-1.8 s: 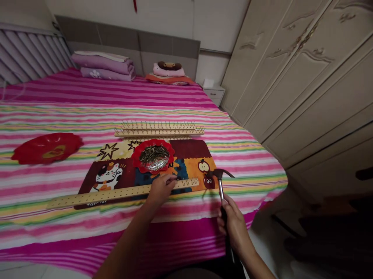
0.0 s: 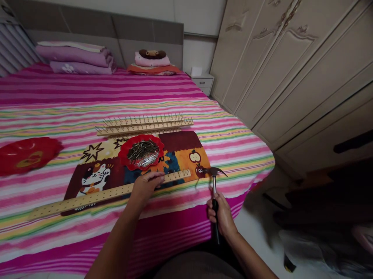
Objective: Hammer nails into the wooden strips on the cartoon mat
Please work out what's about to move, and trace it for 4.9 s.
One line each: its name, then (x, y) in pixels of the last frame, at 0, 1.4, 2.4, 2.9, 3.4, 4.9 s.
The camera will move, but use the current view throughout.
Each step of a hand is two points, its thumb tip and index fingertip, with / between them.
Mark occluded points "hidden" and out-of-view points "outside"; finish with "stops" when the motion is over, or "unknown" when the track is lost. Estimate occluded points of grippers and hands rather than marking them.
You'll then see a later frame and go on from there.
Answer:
claw hammer with black grip: (215, 200) (193, 195) (215, 199) (215, 199) (216, 198) (185, 190)
thin metal nail: (164, 176) (170, 179) hidden hidden hidden hidden
thin metal nail: hidden hidden hidden (146, 157) (154, 167) (163, 178)
left hand: (165, 177)/(164, 175) (169, 179)/(171, 181) (149, 162)/(150, 164) (149, 159)/(146, 159) (156, 168)/(154, 169) (162, 179)/(163, 180)
right hand: (214, 193)/(211, 189) (195, 198)/(187, 189) (214, 191)/(212, 191) (214, 192)/(212, 191) (214, 191)/(211, 188) (186, 192)/(178, 186)

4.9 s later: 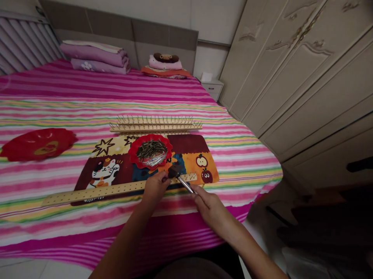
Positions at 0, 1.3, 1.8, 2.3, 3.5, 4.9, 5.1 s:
claw hammer with black grip: (193, 193) (218, 207) (219, 206) (219, 207) (198, 200) (218, 205) (218, 204)
thin metal nail: hidden (153, 155) (155, 159) (167, 177) (172, 181) hidden hidden
left hand: (169, 179)/(169, 181) (152, 157)/(152, 158) (156, 162)/(156, 158) (170, 177)/(166, 177) (170, 181)/(171, 184) (152, 161)/(152, 163) (151, 160)/(151, 163)
right hand: (194, 195)/(186, 188) (218, 199)/(214, 198) (218, 199)/(213, 196) (218, 199)/(214, 196) (201, 203)/(191, 195) (217, 197)/(213, 196) (217, 197)/(212, 194)

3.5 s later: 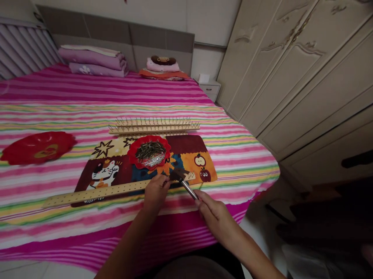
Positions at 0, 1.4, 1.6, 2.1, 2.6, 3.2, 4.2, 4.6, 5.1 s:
claw hammer with black grip: (195, 198) (216, 202) (216, 202) (216, 203) (216, 202) (216, 203) (200, 193) (215, 203) (215, 202)
thin metal nail: hidden hidden hidden (152, 165) (159, 176) (164, 176) (164, 178) hidden hidden
left hand: (169, 181)/(169, 184) (150, 162)/(151, 163) (149, 161)/(150, 163) (153, 169)/(153, 165) (162, 177)/(158, 175) (164, 177)/(164, 178) (163, 179)/(165, 181) (152, 165)/(154, 164) (152, 161)/(152, 163)
right hand: (198, 200)/(188, 193) (215, 195)/(211, 194) (215, 195)/(210, 193) (215, 195)/(210, 192) (216, 194)/(210, 192) (216, 194)/(210, 191) (198, 191)/(193, 185) (215, 196)/(211, 195) (215, 195)/(210, 192)

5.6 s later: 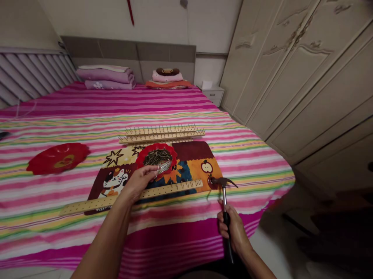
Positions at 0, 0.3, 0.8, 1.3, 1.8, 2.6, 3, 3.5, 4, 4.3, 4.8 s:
claw hammer with black grip: (226, 212) (225, 212) (226, 212) (198, 207) (224, 202) (225, 208) (226, 209) (226, 210) (226, 209) (226, 209) (201, 203)
thin metal nail: (158, 169) (166, 185) (171, 186) (172, 188) (171, 187) hidden hidden hidden hidden hidden hidden
thin metal nail: hidden hidden hidden hidden hidden (160, 163) (157, 173) (165, 186) stops
left hand: (160, 171)/(159, 169) (167, 187)/(165, 187) (170, 189)/(171, 190) (170, 190)/(172, 191) (169, 190)/(171, 190) (160, 165)/(160, 167) (159, 175)/(157, 175) (166, 185)/(165, 186) (167, 185)/(167, 185) (167, 185)/(167, 186) (167, 186)/(168, 188)
right hand: (225, 203)/(219, 200) (225, 203)/(219, 200) (224, 204)/(220, 202) (198, 209)/(190, 203) (222, 197)/(218, 193) (225, 200)/(219, 198) (225, 200)/(220, 198) (225, 201)/(220, 198) (225, 200)/(220, 198) (225, 200)/(220, 198) (203, 206)/(195, 199)

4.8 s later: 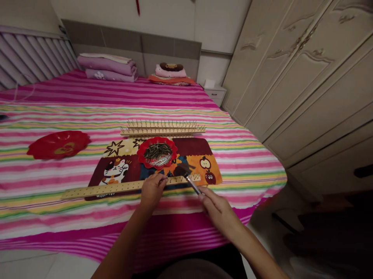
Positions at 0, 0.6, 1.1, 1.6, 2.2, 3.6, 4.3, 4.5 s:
claw hammer with black grip: (200, 195) (215, 197) (221, 208) (221, 209) (222, 209) (215, 198) (216, 194) (222, 204)
thin metal nail: hidden hidden hidden (158, 159) (158, 177) (164, 178) (163, 179) hidden
left hand: (166, 179)/(167, 180) (165, 179)/(167, 178) (160, 162)/(159, 164) (158, 161)/(158, 162) (160, 178)/(158, 177) (163, 179)/(163, 180) (161, 178)/(162, 178) (156, 166)/(158, 165)
right hand: (201, 196)/(194, 191) (214, 193)/(210, 190) (221, 200)/(217, 199) (222, 199)/(216, 198) (221, 200)/(216, 197) (214, 196)/(207, 192) (215, 190)/(211, 188) (221, 196)/(216, 194)

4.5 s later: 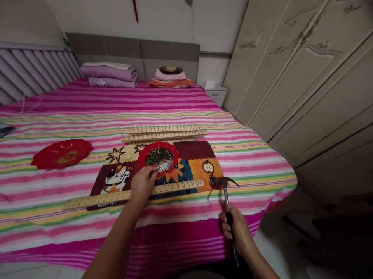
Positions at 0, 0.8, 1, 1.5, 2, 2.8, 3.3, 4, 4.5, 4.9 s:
claw hammer with black grip: (228, 212) (226, 212) (226, 212) (227, 212) (227, 212) (203, 210) (209, 203) (226, 212) stops
thin metal nail: hidden (157, 163) (152, 174) (162, 185) (165, 187) (168, 189) (168, 189) hidden hidden hidden
thin metal nail: hidden hidden hidden hidden hidden hidden hidden hidden (158, 165) (150, 175)
left hand: (157, 173)/(159, 172) (158, 165)/(156, 165) (153, 174)/(152, 171) (162, 187)/(162, 184) (165, 188)/(165, 188) (166, 190)/(167, 192) (166, 191)/(168, 191) (161, 168)/(161, 170) (157, 166)/(157, 168) (147, 178)/(146, 181)
right hand: (226, 203)/(221, 201) (226, 203)/(220, 200) (226, 202)/(220, 200) (226, 203)/(220, 200) (226, 203)/(220, 201) (205, 209)/(197, 209) (210, 202)/(204, 198) (226, 203)/(219, 200) stops

